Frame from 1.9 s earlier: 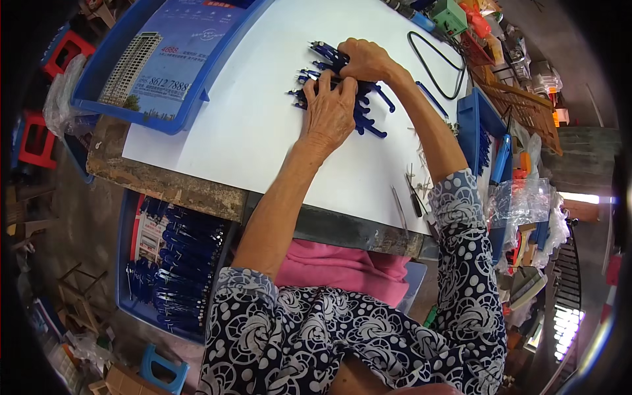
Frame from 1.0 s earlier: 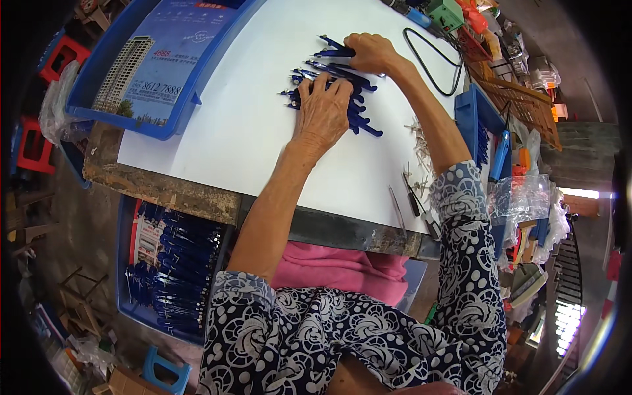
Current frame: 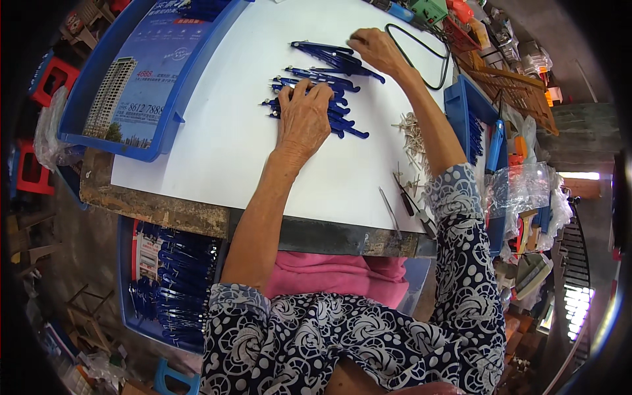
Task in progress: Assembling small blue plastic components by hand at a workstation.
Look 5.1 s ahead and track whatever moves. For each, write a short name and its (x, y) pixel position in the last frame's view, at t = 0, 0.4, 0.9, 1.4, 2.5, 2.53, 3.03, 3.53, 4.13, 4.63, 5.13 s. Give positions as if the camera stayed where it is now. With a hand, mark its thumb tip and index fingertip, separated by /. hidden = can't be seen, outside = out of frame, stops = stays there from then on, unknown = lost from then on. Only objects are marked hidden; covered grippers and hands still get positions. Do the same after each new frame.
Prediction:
single blue plastic arm: hidden hidden hidden hidden hidden hidden (373, 92) (385, 215) (349, 227) (333, 161) hidden
left hand: (320, 104)/(328, 98) (319, 104)/(328, 99) (314, 105)/(327, 96) (315, 105)/(326, 97) (319, 105)/(329, 99) (320, 105)/(329, 99) (320, 111)/(328, 105) (314, 121)/(318, 114) (366, 250)/(403, 230) (316, 175)/(330, 157) (290, 97)/(295, 83)
right hand: (348, 44)/(352, 42) (378, 76)/(370, 66) (376, 79)/(373, 71) (359, 65)/(358, 56) (343, 62)/(349, 59) (344, 61)/(349, 59) (368, 114)/(376, 119) (378, 239)/(369, 229) (373, 248)/(374, 243) (449, 285)/(461, 261) (385, 248)/(381, 235)

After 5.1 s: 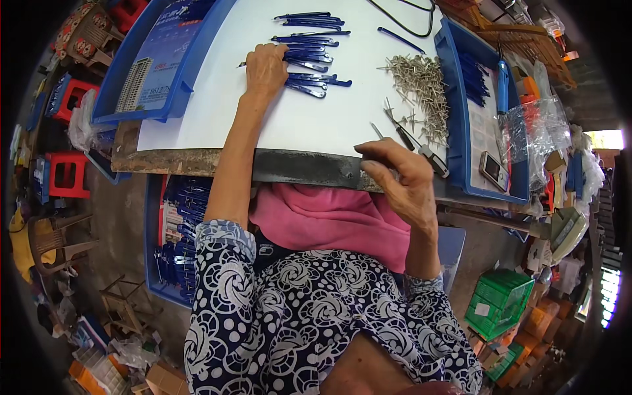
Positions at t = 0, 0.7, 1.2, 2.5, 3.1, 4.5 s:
right hand: (367, 164)/(361, 150) (349, 153)/(344, 145) (339, 89)/(338, 79) (342, 90)/(346, 89) (335, 83)/(342, 77) (327, 58)/(332, 55)

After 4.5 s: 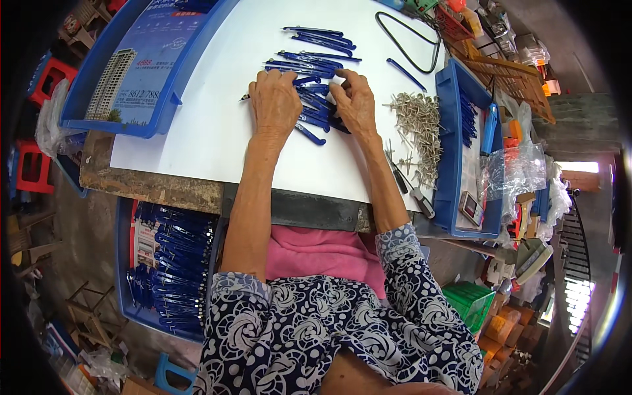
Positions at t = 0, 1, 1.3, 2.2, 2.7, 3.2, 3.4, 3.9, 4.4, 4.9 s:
left hand: (290, 87)/(293, 78) (295, 83)/(299, 70) (297, 84)/(303, 68) (301, 84)/(307, 72) (302, 83)/(306, 79) (303, 86)/(308, 72) (302, 83)/(306, 80) (303, 84)/(307, 80) stops
right hand: (332, 84)/(337, 80) (324, 89)/(327, 75) (329, 84)/(333, 71) (341, 71)/(341, 65) (340, 63)/(341, 56) (343, 53)/(346, 46) (342, 50)/(346, 42) (343, 47)/(348, 41) (343, 35)/(339, 30) (350, 45)/(346, 42)

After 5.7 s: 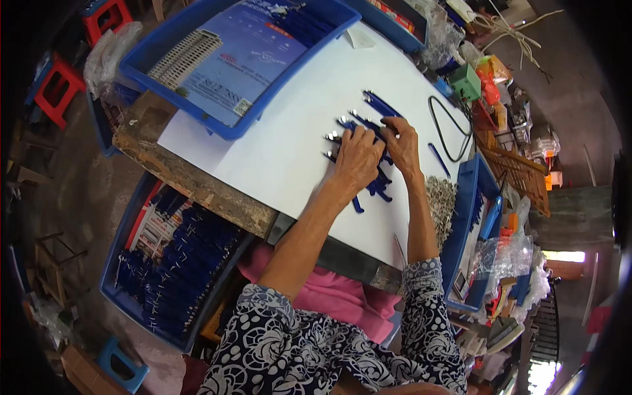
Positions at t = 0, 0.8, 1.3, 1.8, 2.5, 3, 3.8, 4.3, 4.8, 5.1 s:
left hand: (372, 152)/(378, 152) (365, 149)/(372, 147) (360, 146)/(370, 143) (362, 148)/(371, 144) (364, 150)/(372, 146) (364, 149)/(371, 144) (356, 140)/(367, 133) (347, 133)/(363, 123) (354, 137)/(366, 130) (355, 140)/(366, 132)
right hand: (386, 130)/(385, 123) (399, 144)/(400, 135) (385, 180)/(385, 174) (349, 202)/(353, 197) (383, 192)/(383, 194) (369, 194)/(373, 188) (378, 189)/(381, 181) (380, 184)/(380, 172) (375, 169)/(376, 159) (373, 164)/(375, 154)

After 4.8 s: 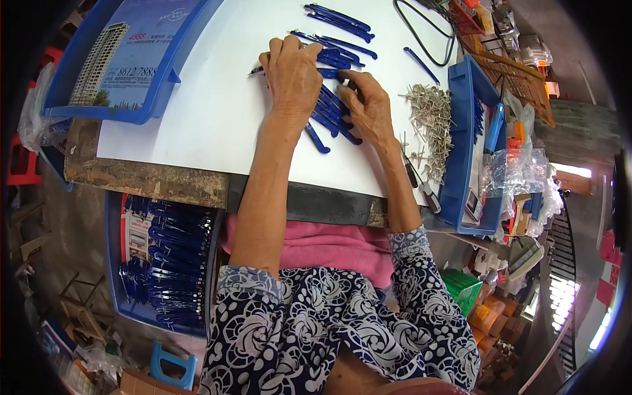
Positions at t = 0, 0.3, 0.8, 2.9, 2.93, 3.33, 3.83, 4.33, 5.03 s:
left hand: (306, 60)/(319, 48) (308, 62)/(320, 50) (307, 65)/(318, 51) (321, 71)/(329, 68) (322, 71)/(330, 68) (322, 69)/(329, 69) (320, 72)/(332, 64) stops
right hand: (342, 89)/(342, 78) (339, 84)/(338, 72) (339, 80)/(341, 68) (364, 62)/(370, 51) (366, 60)/(374, 50) (369, 63)/(373, 54) (368, 48)/(373, 39) (363, 40)/(370, 31) (360, 42)/(370, 33)

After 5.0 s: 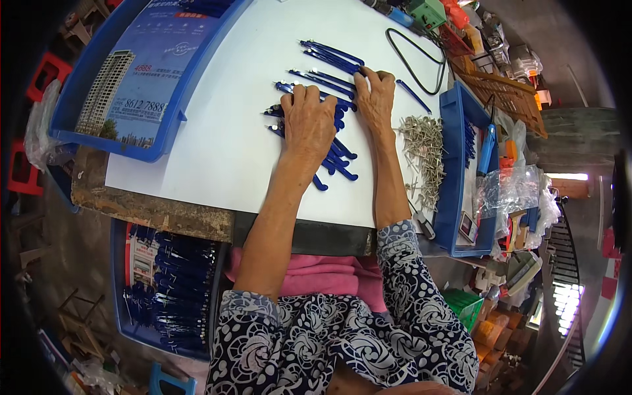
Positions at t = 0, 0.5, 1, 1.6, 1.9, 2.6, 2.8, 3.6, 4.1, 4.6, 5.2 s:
pile of blue plastic arms: (334, 138) (334, 138) (334, 138) (334, 138) (334, 138) (334, 138) (334, 138) (334, 138) (334, 138) (334, 138) (315, 129)
handful of blue plastic arms: hidden hidden hidden hidden outside outside outside outside (326, 77) (322, 91) (320, 96)
left hand: (320, 110)/(331, 103) (329, 111)/(333, 109) (322, 101)/(331, 93) (270, 84)/(277, 78) (269, 90)/(280, 82) (268, 90)/(280, 75) (273, 89)/(283, 77) (270, 85)/(281, 79) (269, 76)/(275, 70) (264, 78)/(273, 70) (265, 81)/(271, 73)
right hand: (355, 78)/(364, 68) (361, 78)/(369, 70) (372, 72)/(372, 68) outside outside (224, 7)/outside (229, 7)/outside outside (347, 89)/(352, 84) (350, 108)/(340, 91) (326, 157)/(308, 128)

